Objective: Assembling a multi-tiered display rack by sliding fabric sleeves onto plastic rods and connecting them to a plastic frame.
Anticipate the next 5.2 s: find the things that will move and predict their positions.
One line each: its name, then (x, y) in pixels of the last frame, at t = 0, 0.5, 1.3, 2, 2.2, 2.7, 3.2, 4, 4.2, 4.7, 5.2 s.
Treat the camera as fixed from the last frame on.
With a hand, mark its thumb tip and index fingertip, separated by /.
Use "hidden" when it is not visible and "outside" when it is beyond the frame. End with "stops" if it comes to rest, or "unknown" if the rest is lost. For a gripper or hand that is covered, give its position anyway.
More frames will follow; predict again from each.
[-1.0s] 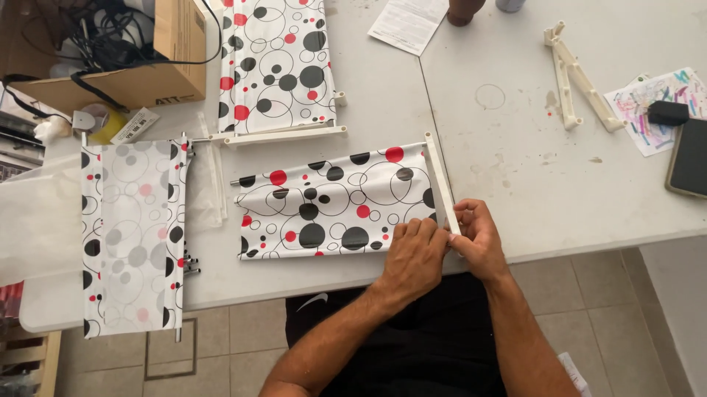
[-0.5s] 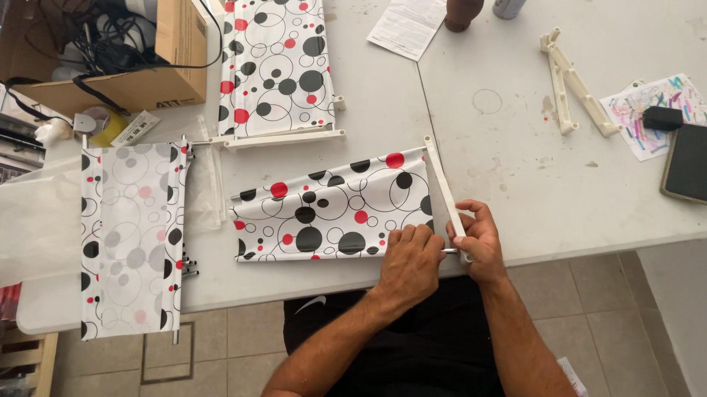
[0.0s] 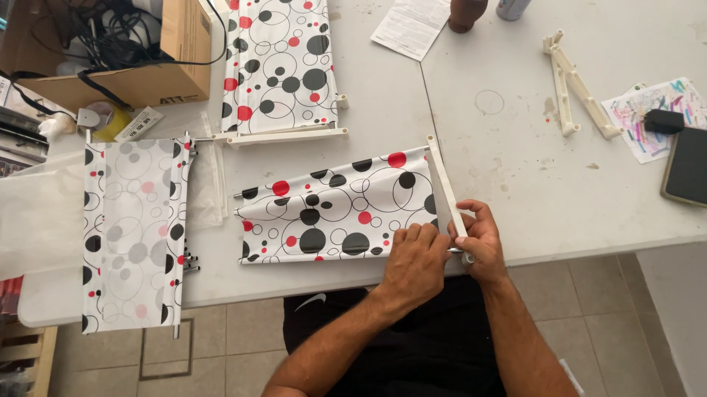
polka-dot fabric shelf with rods: (338, 211) (341, 211) (345, 217) (344, 222) (343, 220) (345, 212) (330, 197) (372, 208) (377, 210) (411, 177) (390, 207)
white plastic side bracket: (449, 196) (452, 195) (455, 195) (451, 199) (449, 197) (454, 198) (466, 211) (369, 235) (374, 234) (295, 244) (282, 196)
left hand: (447, 251)/(441, 252) (454, 248)/(448, 253) (460, 256)/(458, 245) (450, 250)/(453, 253) (448, 252)/(453, 254) (453, 295)/(448, 279) (373, 262)/(374, 247) (326, 235)/(323, 231) (328, 236)/(327, 234) (307, 156)/(316, 151) (336, 223)/(337, 205)
right hand: (456, 241)/(459, 206) (461, 237)/(461, 208) (487, 220)/(458, 217) (468, 219)/(453, 211) (463, 222)/(447, 214) (459, 223)/(458, 193) (458, 256)/(455, 220) (435, 209)/(429, 197) (434, 211)/(425, 210) (396, 265)/(392, 246) (464, 282)/(454, 264)

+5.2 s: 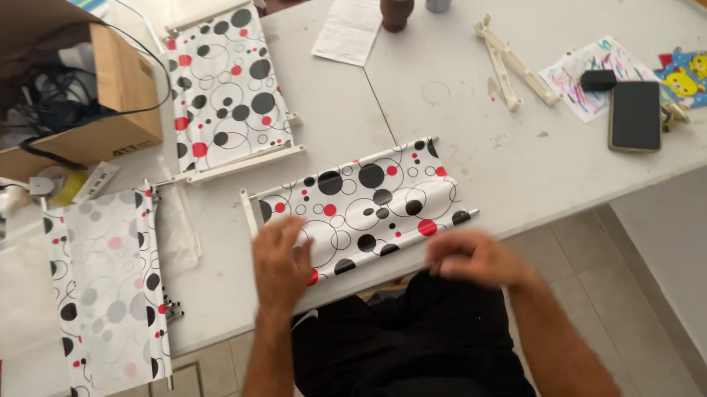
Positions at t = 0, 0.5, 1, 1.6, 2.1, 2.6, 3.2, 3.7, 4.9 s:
white plastic side bracket: (253, 223) (247, 240) stops
white plastic side bracket: (498, 68) (495, 69) (474, 99) (463, 102) (459, 95) (491, 87) (502, 82) (492, 109) (480, 161)
left hand: (308, 238)/(304, 221) (329, 273)/(328, 258) (326, 266)/(322, 253) (323, 262)/(319, 251) (322, 258)/(319, 254) (331, 266)/(324, 262) (314, 258)/(310, 252) (315, 269)/(314, 260) (394, 156)/(394, 150)
right hand: (441, 269)/(429, 254) (503, 111)/(510, 102) (509, 123)/(513, 118) (483, 139)/(497, 129) (488, 131)/(498, 122) (546, 121)/(531, 126) (516, 129)/(495, 132) (498, 138)/(480, 136) (481, 153)/(471, 139)

